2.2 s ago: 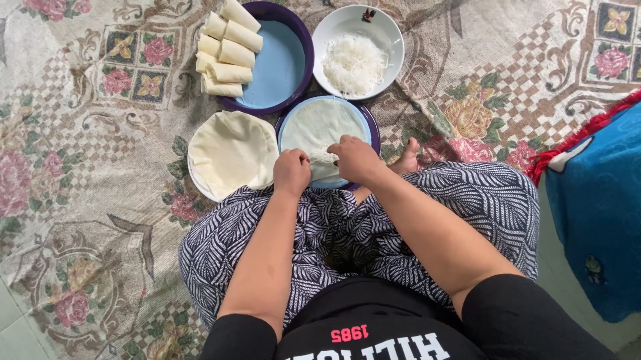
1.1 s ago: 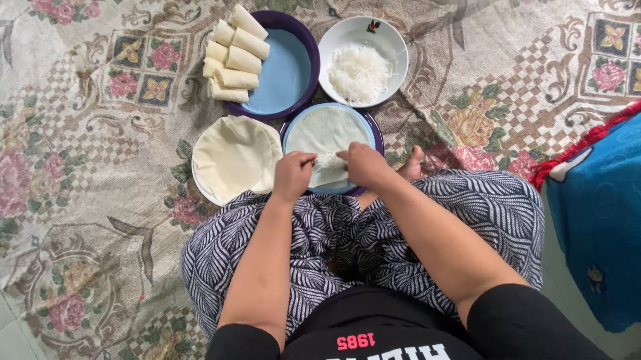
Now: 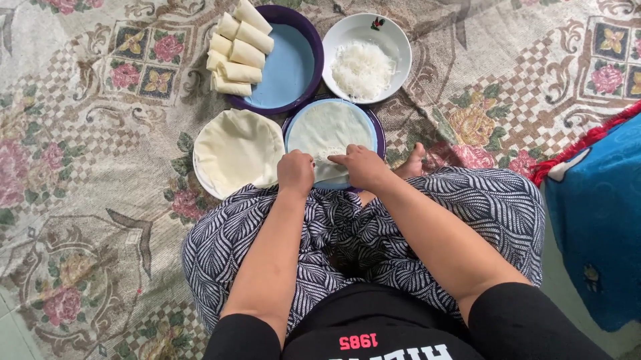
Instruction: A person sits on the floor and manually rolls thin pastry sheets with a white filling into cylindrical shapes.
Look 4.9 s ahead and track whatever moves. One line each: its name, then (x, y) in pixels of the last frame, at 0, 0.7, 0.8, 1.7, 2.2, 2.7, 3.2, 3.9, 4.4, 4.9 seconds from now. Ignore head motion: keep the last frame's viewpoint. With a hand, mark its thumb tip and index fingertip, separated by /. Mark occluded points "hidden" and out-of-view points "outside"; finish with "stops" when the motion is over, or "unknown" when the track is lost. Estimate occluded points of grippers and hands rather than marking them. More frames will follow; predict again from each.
thin round pastry sheet: (330, 139) (329, 138) (329, 139) (329, 141) (329, 141) (326, 139) (330, 138) (331, 137) (338, 140) (346, 151)
left hand: (307, 161)/(307, 172) (294, 151)/(299, 156) (312, 154)/(313, 155) (302, 160)/(312, 152) (303, 161)/(317, 159) (299, 166)/(314, 163) (324, 165)/(322, 150) (325, 168)/(324, 150) (322, 153)/(318, 145) (356, 116)/(349, 109)
right hand: (354, 171)/(333, 157) (350, 168)/(333, 157) (353, 169)/(334, 156) (355, 168)/(332, 152) (355, 169)/(335, 154) (358, 163)/(338, 152) (363, 154)/(355, 148) (355, 155)/(350, 154) (362, 140)/(357, 130) (371, 123)/(363, 114)

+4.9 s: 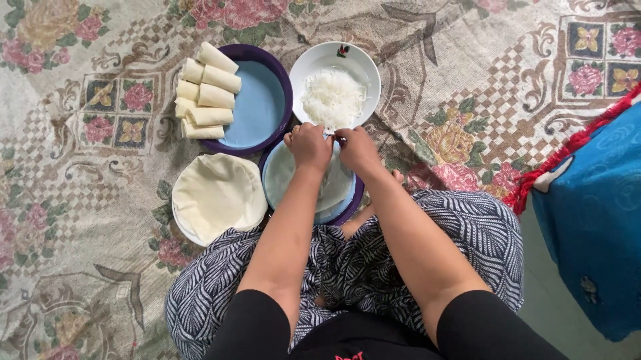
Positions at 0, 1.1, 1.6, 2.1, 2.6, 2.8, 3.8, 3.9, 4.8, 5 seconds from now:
thin round pastry sheet: (322, 178) (322, 178) (322, 178) (322, 178) (304, 174) stops
pinch of white shredded filling: (330, 132) (333, 108) (320, 109) (295, 181) (311, 187) (311, 188) (307, 186) (308, 184) hidden hidden
left hand: (330, 138)/(322, 132) (327, 106)/(330, 113) (315, 114)/(316, 111) (306, 192)/(301, 172) (303, 190)/(304, 190) (293, 190)/(297, 190) (296, 191)/(301, 190) (301, 191)/(303, 186) (307, 190)/(309, 184) (298, 187)/(303, 188)
right hand: (344, 145)/(336, 135) (336, 116)/(335, 105) (325, 114)/(319, 103) (303, 177)/(295, 174) (320, 183)/(314, 181) (327, 182)/(320, 180) (320, 180)/(307, 175) (319, 181)/(311, 173) (332, 177)/(324, 176) (333, 180)/(326, 179)

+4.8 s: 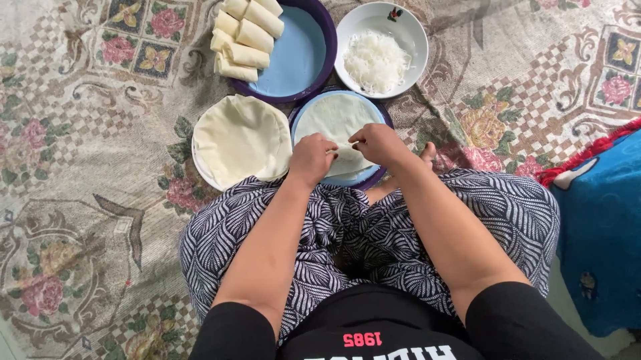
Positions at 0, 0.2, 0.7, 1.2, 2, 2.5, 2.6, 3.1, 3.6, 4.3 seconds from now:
left hand: (333, 155)/(336, 149) (323, 151)/(327, 153) (322, 155)/(330, 149) (322, 153)/(333, 144) (330, 156)/(329, 156) (314, 150)/(320, 145) (328, 150)/(333, 142) (314, 153)/(331, 141) (315, 155)/(326, 140) (321, 155)/(330, 144)
right hand: (360, 146)/(351, 144) (360, 149)/(351, 148) (359, 149)/(346, 144) (355, 143)/(347, 138) (352, 159)/(346, 155) (357, 142)/(351, 138) stops

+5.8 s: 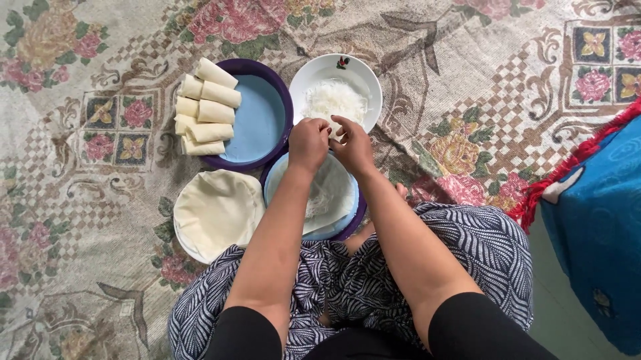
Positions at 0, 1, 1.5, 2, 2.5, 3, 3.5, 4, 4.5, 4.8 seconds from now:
thin round pastry sheet: (322, 192) (322, 192) (322, 192) (300, 179) stops
left hand: (328, 130)/(330, 131) (322, 119)/(323, 120) (297, 161)/(297, 163) (299, 197)/(300, 195) (301, 195)/(300, 189) (304, 196)/(312, 193) (311, 198)/(307, 192) (297, 195)/(305, 191) (293, 202)/(302, 193) (300, 208)/(305, 214)
right hand: (331, 143)/(334, 119) (321, 130)/(326, 120) (316, 159)/(312, 156) (319, 190)/(315, 186) (321, 189)/(316, 186) (324, 180)/(319, 179) (322, 195)/(317, 187) (326, 188)/(324, 187) (325, 193)/(315, 193) (328, 175)/(320, 174)

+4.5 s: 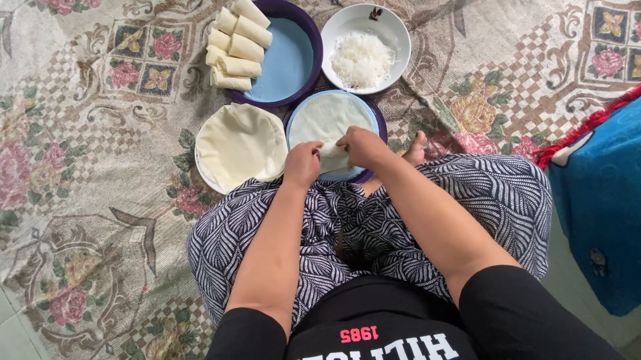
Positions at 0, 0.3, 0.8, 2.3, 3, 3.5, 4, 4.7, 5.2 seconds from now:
thin round pastry sheet: (332, 131) (330, 132) (331, 131) (331, 129) (333, 128) (350, 138) stops
left hand: (314, 155)/(323, 147) (320, 163)/(324, 169) (323, 161)/(324, 169) (309, 153)/(326, 143) (319, 144)/(329, 133) (339, 93)/(343, 89) (337, 90)/(341, 92) (350, 91)/(347, 88) (353, 91)/(352, 75)
right hand: (347, 148)/(337, 148) (354, 129)/(345, 128) (353, 131)/(348, 129) (357, 148)/(340, 143) (368, 100)/(364, 94) (370, 97)/(363, 89) (372, 103)/(363, 89) (373, 106)/(360, 92) (375, 98)/(365, 89)

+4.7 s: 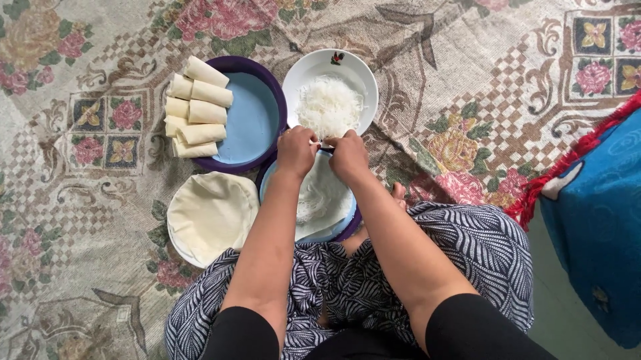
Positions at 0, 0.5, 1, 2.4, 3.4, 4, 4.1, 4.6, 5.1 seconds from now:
thin round pastry sheet: (317, 198) (317, 198) (317, 198) (317, 198) (299, 187) (303, 188) (302, 187) (301, 182) (303, 180)
left hand: (317, 146)/(314, 143) (321, 144)/(318, 129) (322, 138)/(320, 129) (311, 132)/(315, 128) (299, 193)/(306, 198) (294, 197)/(297, 190) (295, 196)/(298, 192) (294, 196)/(309, 197) (296, 207)/(296, 206)
right hand: (339, 160)/(326, 146) (342, 150)/(332, 142) (342, 157)/(333, 143) (312, 147)/(318, 136) (319, 195)/(316, 191) (314, 183)/(311, 179) (311, 181)/(312, 181) (319, 190)/(320, 195) (322, 189)/(321, 190)

